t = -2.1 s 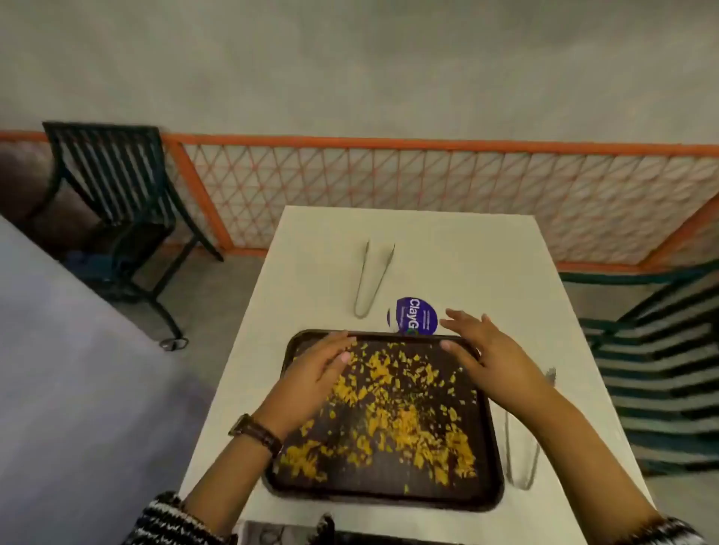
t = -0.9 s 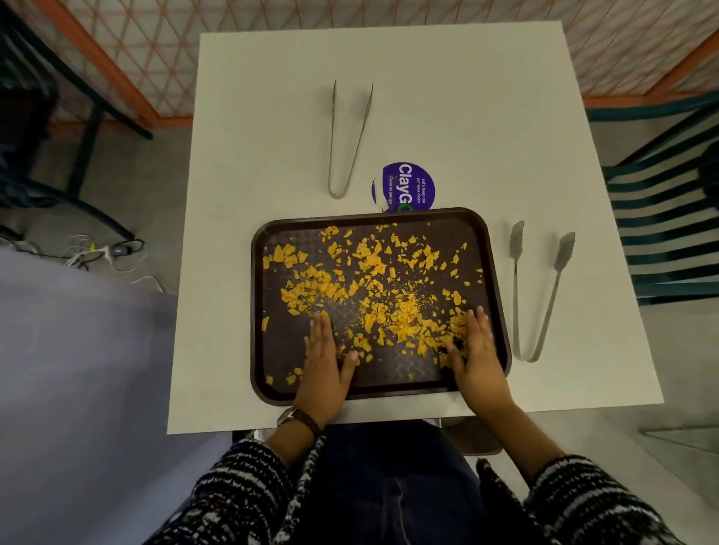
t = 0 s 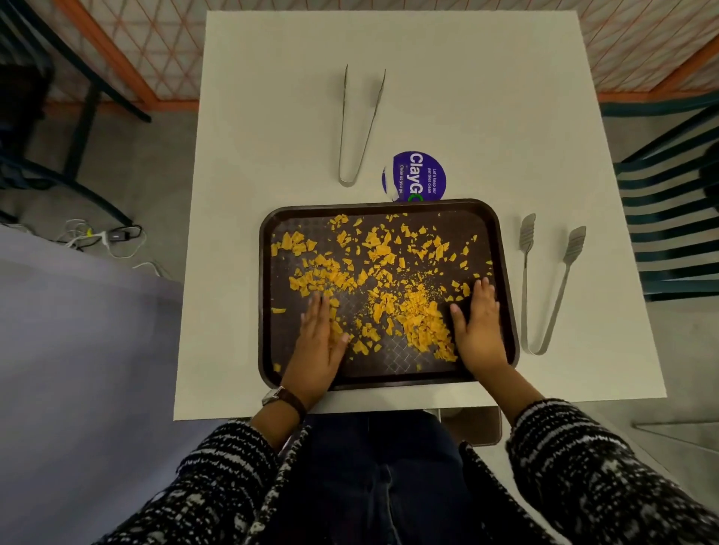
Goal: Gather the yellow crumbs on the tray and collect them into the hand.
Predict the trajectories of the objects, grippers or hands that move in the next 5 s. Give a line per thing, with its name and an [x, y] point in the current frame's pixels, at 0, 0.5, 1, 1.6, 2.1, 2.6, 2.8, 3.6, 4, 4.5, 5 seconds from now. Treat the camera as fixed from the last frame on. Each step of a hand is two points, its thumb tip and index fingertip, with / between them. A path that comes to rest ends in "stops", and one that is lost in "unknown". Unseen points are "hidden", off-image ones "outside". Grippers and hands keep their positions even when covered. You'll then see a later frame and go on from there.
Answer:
yellow crumbs: [388, 290] [377, 286] [374, 293] [374, 294] [375, 296] [375, 295] [377, 296] [379, 291] [376, 284] [380, 278] [379, 273]
left hand: [347, 329]/[324, 292] [335, 314]/[295, 290] [288, 323]/[269, 281] [247, 329]/[241, 297] [243, 333]/[242, 299] [247, 338]/[251, 305] [250, 330]/[252, 303] [259, 297]/[259, 278] stops
right hand: [453, 304]/[479, 279] [444, 328]/[464, 294] [408, 343]/[427, 303] [281, 410]/[271, 363] [310, 408]/[295, 368] [331, 394]/[327, 341] [300, 388]/[306, 337] [276, 308]/[288, 270] [265, 304]/[265, 267] [293, 279]/[321, 243] [295, 261]/[328, 225]

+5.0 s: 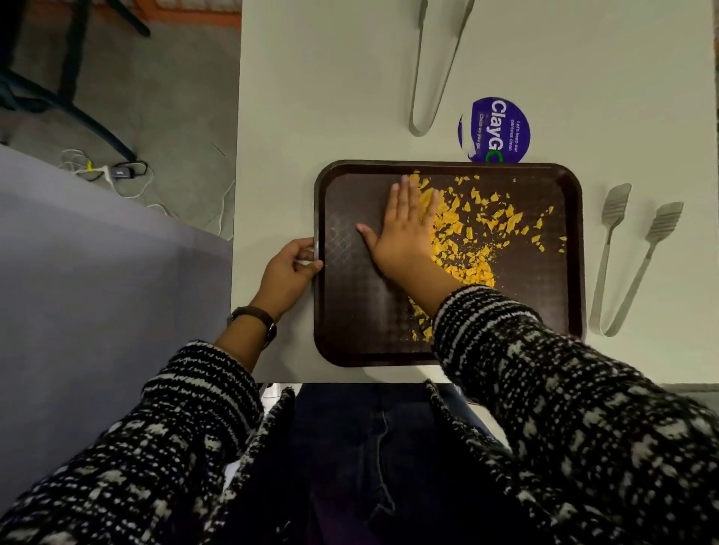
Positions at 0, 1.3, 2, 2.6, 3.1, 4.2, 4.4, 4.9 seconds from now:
yellow crumbs: [463, 242] [460, 261] [453, 262] [448, 257] [447, 257] [457, 281] [455, 275] [457, 281]
left hand: [319, 259]/[318, 239] [325, 277]/[314, 251] [318, 280]/[304, 252] [320, 281]/[306, 253] [320, 280]/[306, 252] [474, 232]/[473, 207] [447, 208]/[441, 178] [449, 235]/[448, 208]
right hand: [360, 220]/[397, 182] [527, 298]/[555, 278] [536, 281]/[557, 263] [526, 238]/[554, 215] [530, 211]/[554, 188] [470, 217]/[474, 179] [468, 235]/[462, 201] [459, 226]/[450, 200]

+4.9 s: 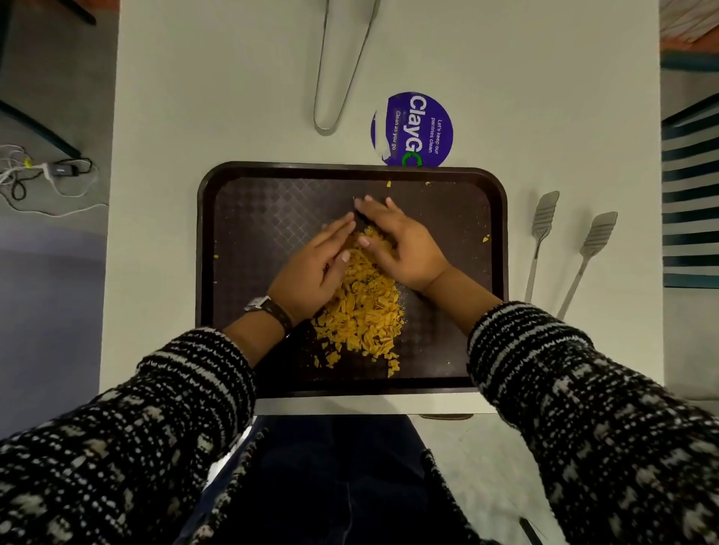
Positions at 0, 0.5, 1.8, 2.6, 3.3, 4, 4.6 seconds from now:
left hand: [347, 250]/[351, 218] [381, 261]/[383, 224] [328, 246]/[341, 209] [329, 241]/[341, 207] [350, 271]/[345, 229] [344, 373]/[324, 267] [333, 378]/[309, 272]
right hand: [359, 239]/[357, 209] [382, 220]/[381, 195] [374, 238]/[363, 224] [390, 270]/[395, 237] [388, 329]/[399, 269] [367, 356]/[384, 267] [353, 353]/[382, 266]

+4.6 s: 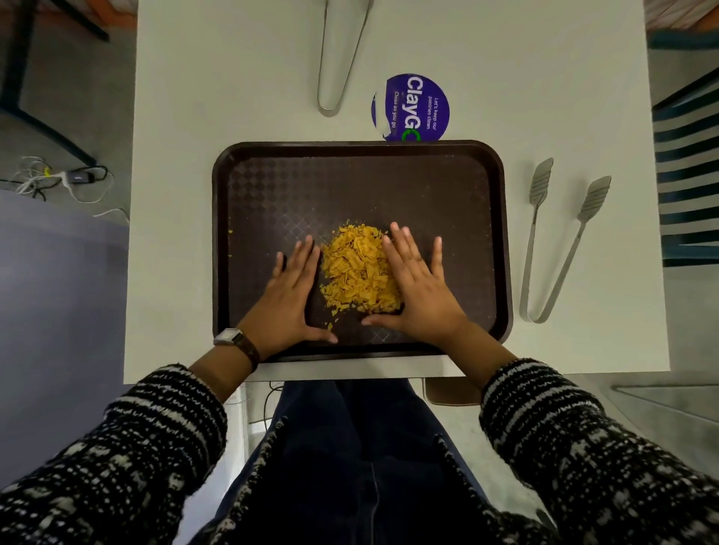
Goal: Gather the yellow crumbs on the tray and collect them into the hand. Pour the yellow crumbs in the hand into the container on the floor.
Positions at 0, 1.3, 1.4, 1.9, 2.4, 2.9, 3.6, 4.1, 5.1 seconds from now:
yellow crumbs: [359, 270] [366, 266] [362, 266] [369, 267] [371, 246] [360, 254] [466, 337] [523, 454] [455, 365]
left hand: [344, 340]/[318, 242] [355, 282]/[334, 238] [337, 267]/[312, 226] [358, 269]/[338, 232] [372, 256]/[362, 223] [340, 234]/[352, 217] [450, 315]/[474, 300] [513, 430]/[532, 426] [464, 367]/[470, 375]
right hand: [361, 316]/[387, 234] [377, 270]/[401, 234] [377, 269]/[403, 235] [388, 266]/[406, 232] [368, 252]/[375, 226] [377, 236]/[363, 224] [502, 318]/[483, 306] [547, 445]/[540, 436] [479, 377]/[464, 368]

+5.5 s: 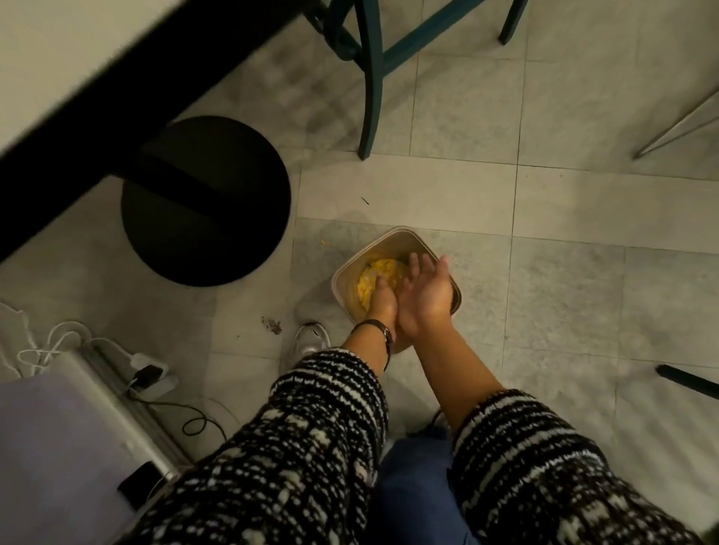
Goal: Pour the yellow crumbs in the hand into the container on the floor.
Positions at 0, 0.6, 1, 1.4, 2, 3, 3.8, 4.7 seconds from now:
yellow crumbs: [379, 281] [379, 281] [379, 281] [163, 229] [156, 246] [94, 250] outside outside

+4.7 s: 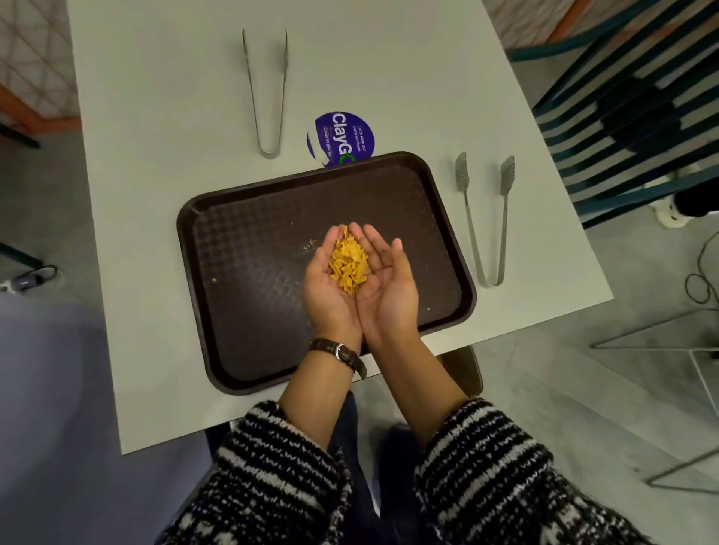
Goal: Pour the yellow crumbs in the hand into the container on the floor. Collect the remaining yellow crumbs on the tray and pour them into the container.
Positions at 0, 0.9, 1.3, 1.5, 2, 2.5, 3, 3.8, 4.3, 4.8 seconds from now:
yellow crumbs: [348, 262] [543, 412] [465, 375] [462, 370] [462, 370] [462, 370] [462, 370] [343, 278] [343, 269] [338, 263]
left hand: [328, 250]/[346, 231] [523, 389]/[544, 385] [457, 356]/[460, 359] [454, 354]/[468, 359] [473, 355]/[476, 361] [551, 402]/[555, 392] [343, 333]/[348, 316] [266, 312]/[277, 298] [249, 308]/[260, 292] [295, 267]/[281, 239]
right hand: [392, 243]/[358, 232] [543, 402]/[545, 388] [476, 373]/[472, 365] [467, 364]/[464, 355] [498, 361]/[498, 350] [559, 397]/[546, 372] [380, 337]/[395, 295] [321, 290]/[330, 230] [308, 362]/[284, 335] [366, 287]/[395, 254]

